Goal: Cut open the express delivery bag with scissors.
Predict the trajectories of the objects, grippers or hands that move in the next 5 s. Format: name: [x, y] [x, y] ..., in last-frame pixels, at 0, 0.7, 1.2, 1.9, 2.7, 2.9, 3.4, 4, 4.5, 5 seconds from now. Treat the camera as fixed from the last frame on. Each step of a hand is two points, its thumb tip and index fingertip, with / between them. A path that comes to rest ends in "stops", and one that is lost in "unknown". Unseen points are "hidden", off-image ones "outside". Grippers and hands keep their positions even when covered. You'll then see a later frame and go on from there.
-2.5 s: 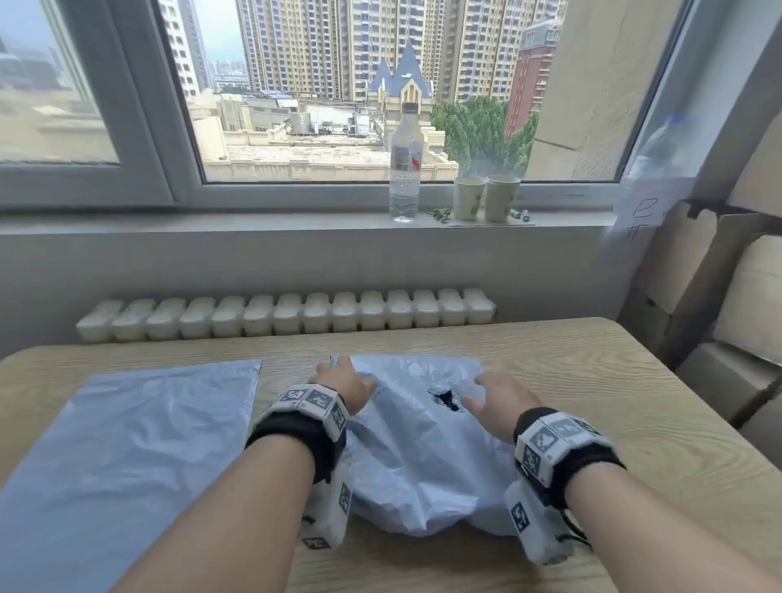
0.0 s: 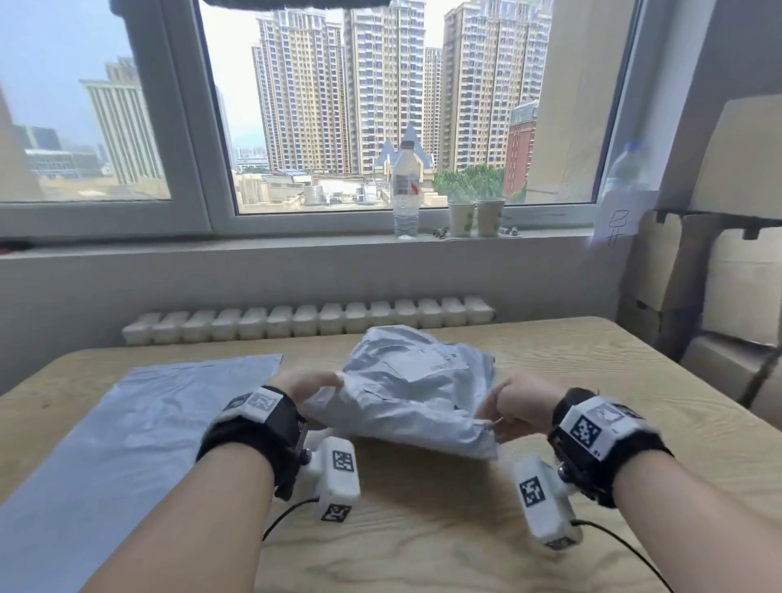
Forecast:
crumpled grey delivery bag: [413, 391] [411, 413] [422, 416] [429, 406] [423, 408] [421, 411] [419, 405] [421, 401] stops
black-handled scissors: hidden [535, 411] [535, 411] [554, 437] [567, 485] [580, 472] [466, 558] [429, 544] [431, 547] [416, 521]
white shipping label: [413, 363] [430, 382] [431, 382] stops
left hand: [343, 384]/[329, 396] [358, 404]/[347, 377] [398, 421]/[380, 402] [387, 442]/[391, 415] [378, 434]/[382, 422] [391, 443]/[376, 428] [400, 473]/[383, 458] [368, 443]/[369, 449] [359, 429]/[358, 428] [359, 434]/[365, 432]
right hand: [495, 417]/[482, 418] [428, 474]/[431, 472] [539, 423]/[535, 423] [554, 439]/[562, 435] [531, 455]/[548, 458] [558, 437]/[553, 435] [433, 464]/[443, 506] [410, 467]/[410, 507] [411, 465]/[411, 506] [394, 445]/[392, 483]

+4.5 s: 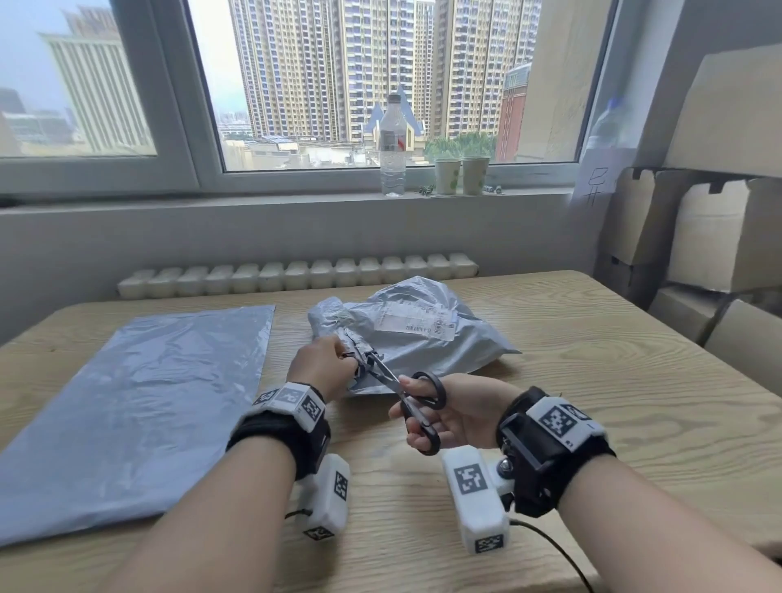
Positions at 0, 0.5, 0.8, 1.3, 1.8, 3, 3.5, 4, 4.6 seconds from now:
black-handled scissors: [403, 394] [392, 380] [388, 382] [382, 381] [376, 374] [371, 377] [362, 367] [361, 366] [361, 358]
left hand: [349, 359]/[348, 359] [349, 360]/[354, 357] [333, 361]/[351, 356] [348, 353]/[348, 349] [336, 358]/[343, 343] [340, 352]/[330, 340] [333, 352]/[330, 344] [339, 358]/[333, 351] [326, 342]/[327, 339]
right hand: [394, 377]/[394, 413] [379, 362]/[378, 395] [379, 369]/[378, 401] [371, 368]/[370, 397] [368, 374]/[370, 393] [364, 363]/[364, 396] [356, 355]/[357, 384] [361, 366]/[361, 381] [355, 351]/[356, 380]

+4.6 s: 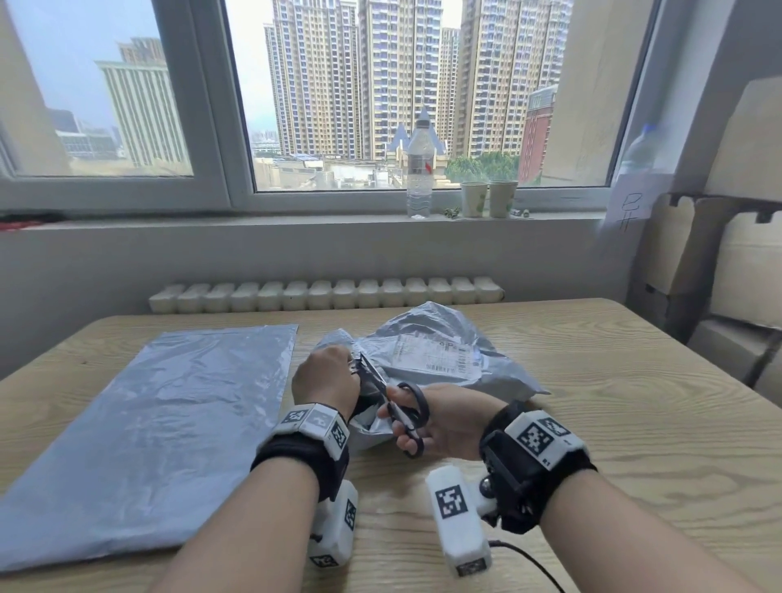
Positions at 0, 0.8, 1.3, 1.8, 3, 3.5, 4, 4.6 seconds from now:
crumpled grey delivery bag: [425, 363] [421, 363] [418, 363] [420, 365] [413, 365] [409, 366] [408, 363] [399, 401]
black-handled scissors: [393, 403] [381, 393] [382, 398] [378, 397] [372, 400] [346, 394] [345, 377] [430, 365]
white shipping label: [436, 356] [435, 358] [428, 357] [429, 358] [429, 361] [425, 360] [440, 357] [410, 366]
left hand: [349, 368]/[350, 365] [347, 376]/[352, 369] [348, 382]/[335, 364] [326, 372]/[333, 359] [313, 368]/[323, 364] [316, 372]/[324, 364] [310, 375]/[319, 369] [339, 383]/[297, 364]
right hand: [381, 383]/[380, 413] [365, 376]/[369, 403] [368, 391]/[373, 412] [367, 377]/[367, 411] [360, 385]/[362, 413] [337, 374]/[343, 400] [336, 363]/[339, 389] [423, 357]/[431, 357]

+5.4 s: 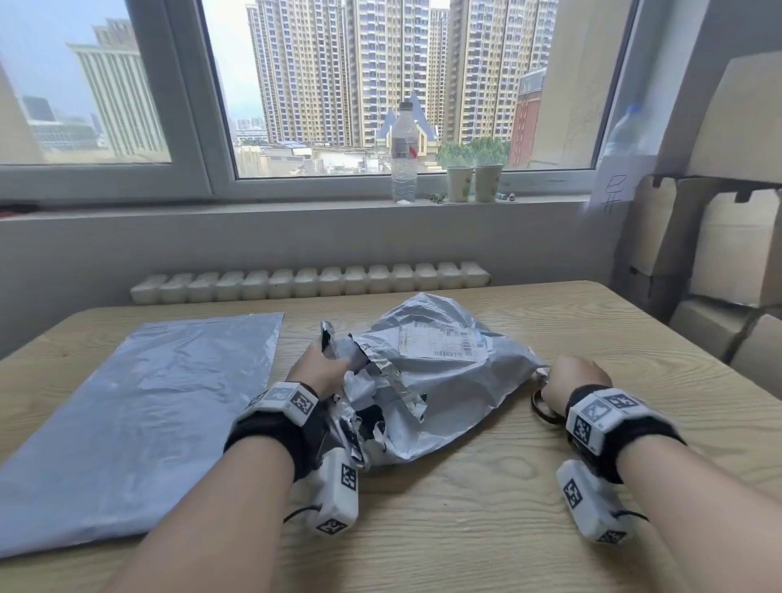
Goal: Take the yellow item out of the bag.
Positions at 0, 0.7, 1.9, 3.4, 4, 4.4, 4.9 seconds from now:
crumpled grey delivery bag: [422, 377] [386, 384] [381, 372] [364, 364] [374, 351] [390, 406] [396, 401]
yellow item in clear wrap: hidden hidden hidden [365, 386] [380, 375] [383, 364] [385, 287]
white shipping label: [442, 344] [429, 336] [395, 325] [385, 321] hidden hidden hidden
left hand: [345, 360]/[333, 352] [311, 430]/[285, 403] [351, 370]/[349, 372] [335, 420]/[355, 352] [370, 414]/[378, 343] [376, 392]/[368, 336] [398, 316]/[373, 296]
right hand: [550, 388]/[556, 390] [389, 420]/[437, 356] [414, 386]/[396, 390] [360, 400]/[377, 415] [382, 376]/[384, 375] [403, 321]/[401, 324] [436, 281]/[421, 265]

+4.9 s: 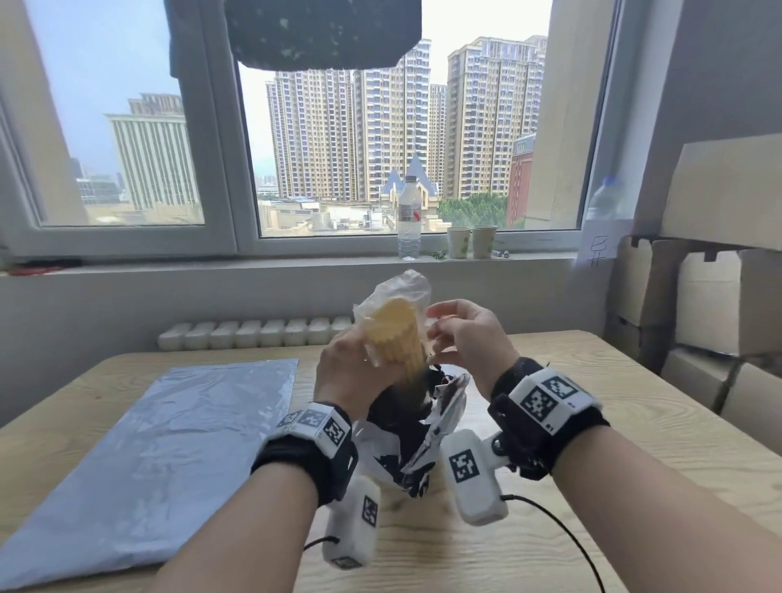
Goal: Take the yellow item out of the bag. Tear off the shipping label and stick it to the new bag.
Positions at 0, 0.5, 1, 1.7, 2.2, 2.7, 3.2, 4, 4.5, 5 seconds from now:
crumpled grey delivery bag: [409, 428] [421, 460] [421, 460] [420, 424] [400, 432] [391, 473] [393, 476] [401, 505] [409, 503] [404, 511]
yellow item in clear wrap: [397, 336] [406, 354] [475, 295] [504, 410] [494, 394] stops
white shipping label: hidden hidden hidden hidden [396, 372] [391, 413] [391, 418] [377, 431] stops
left hand: [407, 361]/[385, 344] [402, 311]/[403, 302] [437, 319]/[422, 305] [406, 384]/[409, 378] [387, 422]/[385, 404] [366, 430]/[365, 424] [371, 487]/[363, 435] [375, 467]/[357, 481] [378, 480]/[362, 474] [374, 488]/[365, 473]
right hand: [439, 331]/[426, 318] [412, 405]/[407, 365] [478, 312]/[476, 306] [501, 402]/[511, 415] [410, 414]/[397, 388] [428, 460]/[414, 485] [432, 484]/[430, 486] [397, 453]/[398, 456] [398, 491]/[408, 484] [410, 481]/[407, 483]

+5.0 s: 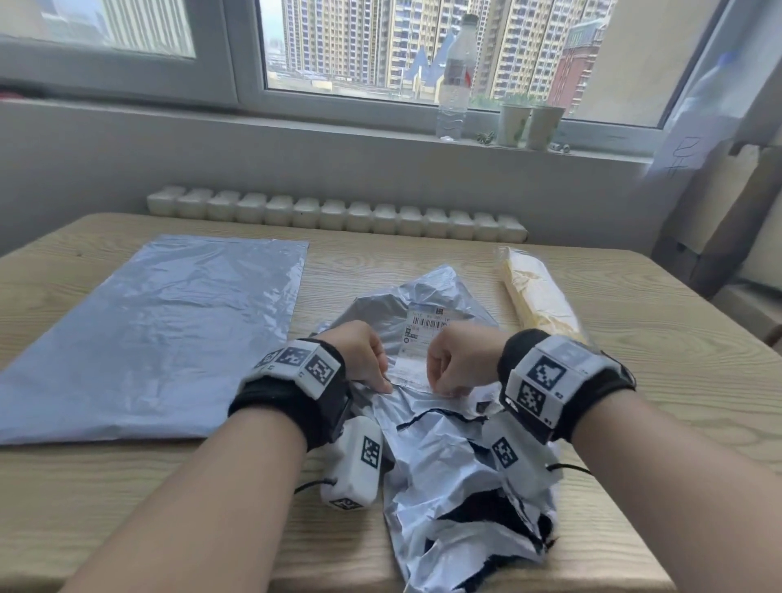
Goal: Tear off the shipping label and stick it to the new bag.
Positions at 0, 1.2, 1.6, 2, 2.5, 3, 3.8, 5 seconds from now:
white shipping label: [423, 335] [423, 335] [423, 335] [423, 335] [431, 327] [429, 333] [438, 338] [443, 346]
left hand: [393, 388]/[386, 372] [390, 391]/[386, 375] [392, 390]/[385, 370] [401, 380]/[381, 379] [412, 393]/[379, 378] [410, 393]/[380, 378] [423, 400]/[382, 376] [421, 404]/[382, 373]
right hand: [437, 387]/[433, 388] [392, 373]/[402, 381] [401, 368]/[405, 374] [400, 356]/[410, 373] [413, 381]/[417, 388] [425, 371]/[425, 382] [425, 378]/[433, 383] [436, 371]/[449, 380]

